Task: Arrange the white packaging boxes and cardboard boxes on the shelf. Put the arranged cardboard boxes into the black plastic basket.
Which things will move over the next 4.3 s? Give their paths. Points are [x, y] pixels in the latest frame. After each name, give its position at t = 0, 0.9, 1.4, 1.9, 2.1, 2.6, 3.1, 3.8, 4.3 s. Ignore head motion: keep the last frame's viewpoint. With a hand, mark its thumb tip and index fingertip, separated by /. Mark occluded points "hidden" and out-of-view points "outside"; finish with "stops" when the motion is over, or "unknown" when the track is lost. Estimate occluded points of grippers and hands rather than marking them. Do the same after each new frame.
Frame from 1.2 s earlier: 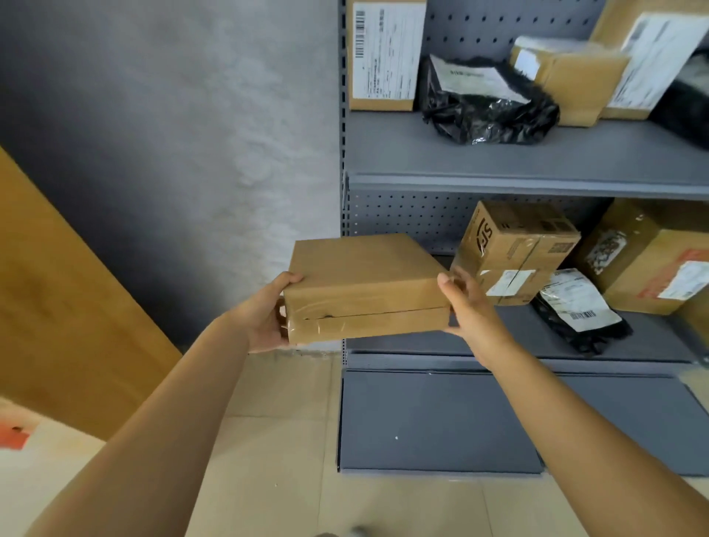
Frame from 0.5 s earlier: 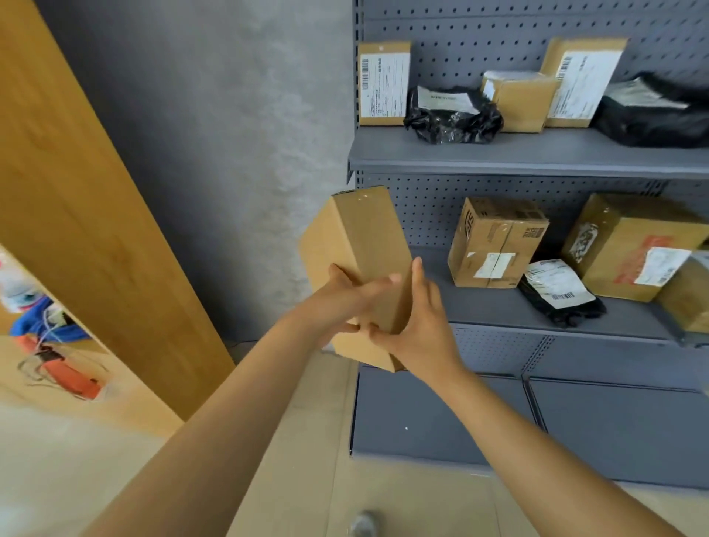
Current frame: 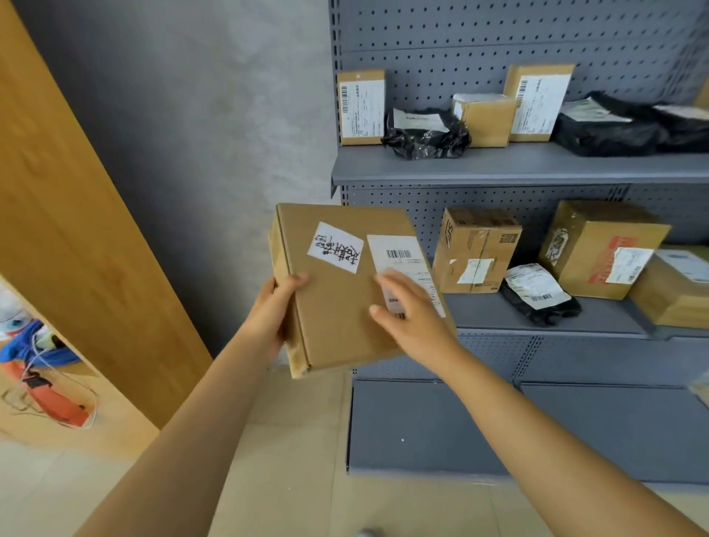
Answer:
flat cardboard box with two white labels: [354, 286] [373, 296] [456, 357] outside hidden hidden hidden hidden hidden
left hand: [311, 272]/[304, 273] [318, 272]/[315, 267] [419, 305]/[422, 295] outside unknown
right hand: [370, 307]/[374, 272] [428, 303]/[429, 293] [514, 417]/[529, 404] unknown

